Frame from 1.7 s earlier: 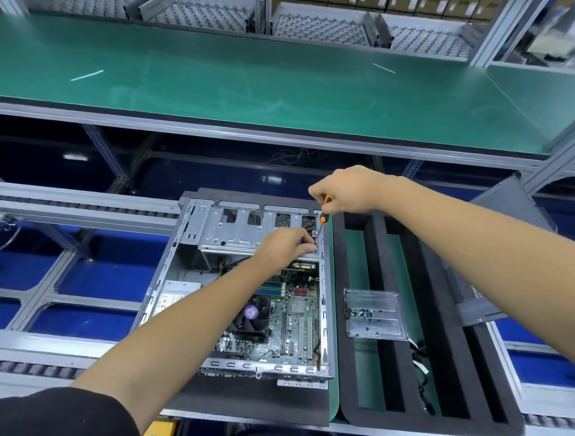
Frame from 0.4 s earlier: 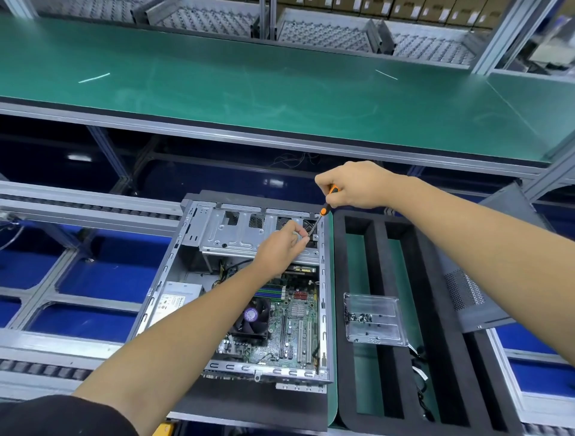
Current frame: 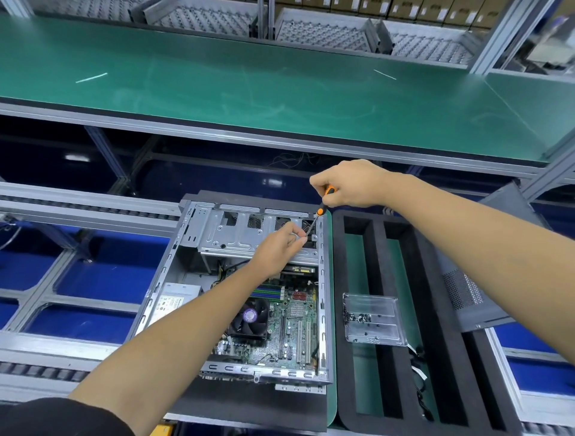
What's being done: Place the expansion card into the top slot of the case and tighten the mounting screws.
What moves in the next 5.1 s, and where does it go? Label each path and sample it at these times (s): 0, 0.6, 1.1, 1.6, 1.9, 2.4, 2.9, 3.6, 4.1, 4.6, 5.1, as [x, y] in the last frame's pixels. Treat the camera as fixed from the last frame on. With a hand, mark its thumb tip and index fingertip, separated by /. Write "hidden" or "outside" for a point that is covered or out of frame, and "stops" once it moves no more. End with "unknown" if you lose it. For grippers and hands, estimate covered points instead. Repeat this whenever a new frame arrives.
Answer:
orange and black screwdriver: [321, 210] [319, 210] [323, 213] [324, 217] [325, 219] [325, 221] [323, 223] stops
left hand: [304, 238]/[301, 239] [303, 235]/[303, 237] [290, 233]/[286, 248] [300, 263]/[299, 278] [294, 258]/[300, 276] [296, 261]/[300, 267] [296, 260]/[298, 270] [296, 259]/[301, 265] stops
right hand: [328, 198]/[333, 196] [327, 197]/[329, 195] [331, 200]/[334, 197] [331, 204]/[335, 201] [330, 207]/[334, 203] [328, 208]/[333, 205] [329, 210]/[333, 207] [326, 212]/[331, 209] stops

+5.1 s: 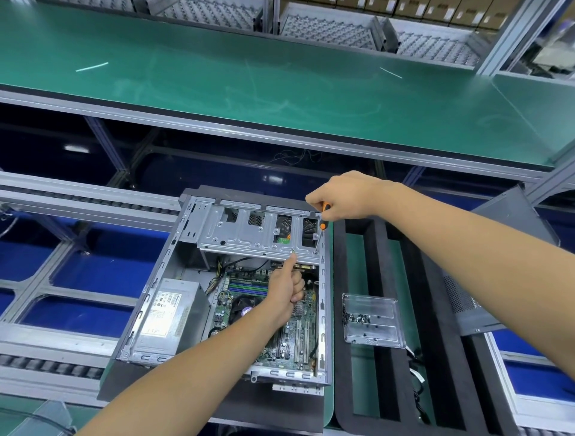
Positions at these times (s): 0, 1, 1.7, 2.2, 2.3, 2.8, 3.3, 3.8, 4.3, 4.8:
left hand: [296, 257]/[301, 263] [296, 258]/[296, 267] [295, 258]/[300, 261] [295, 257]/[300, 259] [295, 258]/[300, 259] [295, 255]/[290, 276] stops

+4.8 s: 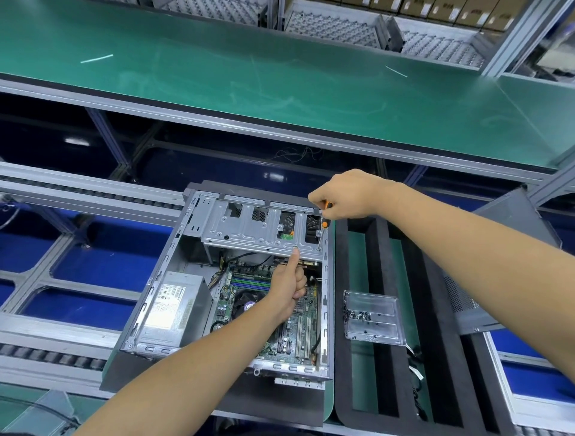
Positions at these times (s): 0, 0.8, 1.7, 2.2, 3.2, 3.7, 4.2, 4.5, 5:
orange and black screwdriver: [325, 223] [326, 221] [327, 222] [327, 221] [312, 201] [307, 197] [301, 192] [301, 192] [290, 189]
left hand: [298, 251]/[292, 273] [297, 251]/[292, 274] [297, 251]/[293, 276] [298, 251]/[292, 275] [298, 235]/[288, 222] [293, 225]/[287, 228] [285, 223]/[280, 226] [284, 223]/[279, 224] [282, 215]/[280, 214]
right hand: [328, 208]/[334, 207] [329, 207]/[336, 206] [330, 208]/[337, 207] [329, 208]/[338, 206] [322, 192]/[327, 188] [317, 188]/[320, 185] [312, 184]/[317, 179] [312, 183]/[318, 179] [296, 179]/[302, 175]

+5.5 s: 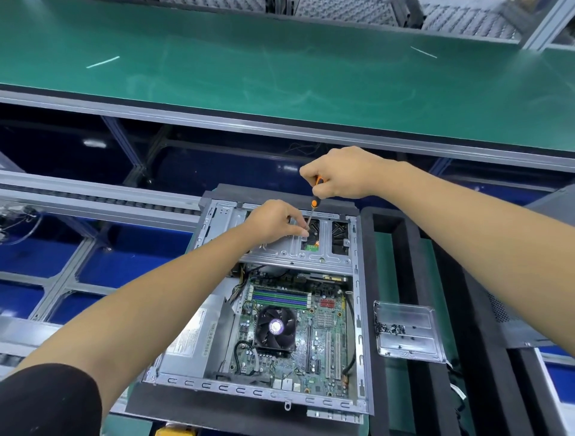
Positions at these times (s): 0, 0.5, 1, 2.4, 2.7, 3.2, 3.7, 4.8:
orange and black screwdriver: [314, 202] [310, 207] [307, 208] [308, 206] [307, 208] [308, 210] [308, 210] [302, 209]
left hand: [308, 234]/[304, 231] [307, 237]/[303, 235] [304, 236]/[303, 235] [303, 235]/[303, 235] [303, 232]/[300, 231] [306, 270]/[285, 276] [320, 262]/[306, 273] [319, 261]/[318, 260]
right hand: [320, 188]/[326, 186] [313, 194]/[320, 192] [309, 195]/[316, 194] [305, 195]/[312, 193] [313, 195]/[308, 190] [313, 202]/[308, 199] [312, 201]/[306, 200] [308, 198]/[300, 200]

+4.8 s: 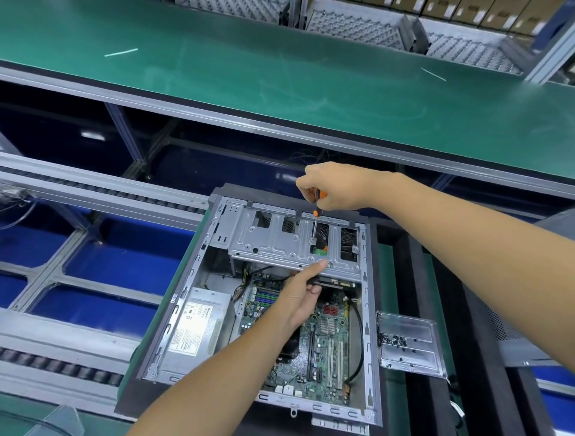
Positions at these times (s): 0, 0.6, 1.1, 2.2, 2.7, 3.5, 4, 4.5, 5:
right hand: [323, 201]/[316, 202] [319, 204]/[319, 202] [317, 199]/[324, 200] [331, 204]/[319, 197] [336, 203]/[322, 200] [324, 198]/[327, 196] [323, 196]/[325, 195] [324, 202]/[316, 196] [331, 206]/[321, 194]

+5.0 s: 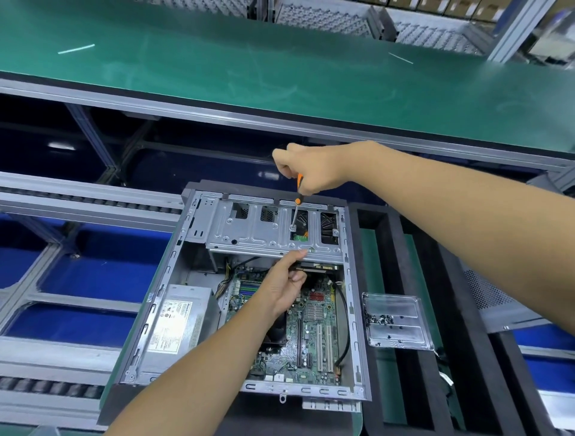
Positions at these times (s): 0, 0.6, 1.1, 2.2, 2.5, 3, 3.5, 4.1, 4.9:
orange and black screwdriver: [297, 200] [300, 199] [297, 199] [294, 201] [300, 198] [301, 201] [314, 201] [317, 192] [322, 191]
left hand: [307, 254]/[302, 255] [307, 254]/[302, 255] [308, 254]/[303, 255] [307, 254]/[304, 254] [307, 253]/[302, 255] [307, 253]/[303, 252] [274, 289]/[282, 281] [280, 233]/[286, 242] [276, 223]/[280, 231]
right hand: [306, 189]/[294, 178] [311, 184]/[295, 180] [307, 186]/[297, 185] [305, 182]/[296, 183] [313, 185]/[308, 181] [305, 183]/[312, 184] [315, 180]/[330, 182] [326, 183]/[338, 183] [335, 183]/[344, 181]

